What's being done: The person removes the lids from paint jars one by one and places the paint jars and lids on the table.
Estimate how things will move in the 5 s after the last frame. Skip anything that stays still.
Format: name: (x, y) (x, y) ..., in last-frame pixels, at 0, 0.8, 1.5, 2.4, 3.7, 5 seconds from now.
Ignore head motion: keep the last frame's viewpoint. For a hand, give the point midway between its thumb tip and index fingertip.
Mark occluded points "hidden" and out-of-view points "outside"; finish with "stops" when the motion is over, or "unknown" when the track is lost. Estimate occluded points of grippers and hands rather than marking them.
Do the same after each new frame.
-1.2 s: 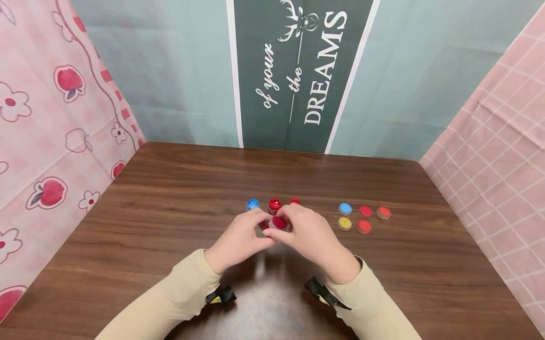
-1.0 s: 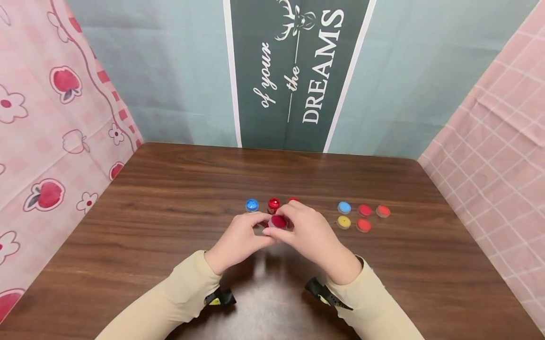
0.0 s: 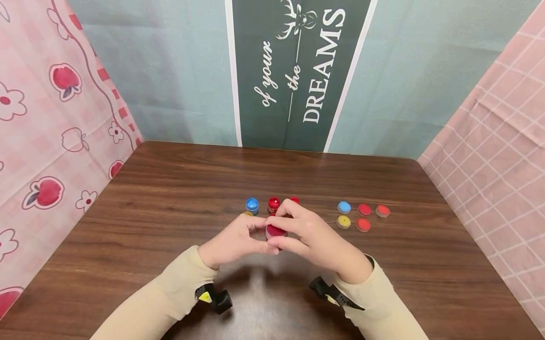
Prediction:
dark red paint jar: (272, 234) (274, 222) stops
dark red jar lid: (275, 230) (277, 216) stops
left hand: (289, 242) (285, 226) (286, 227) (285, 227) (285, 229) (286, 232)
right hand: (272, 237) (274, 223) stops

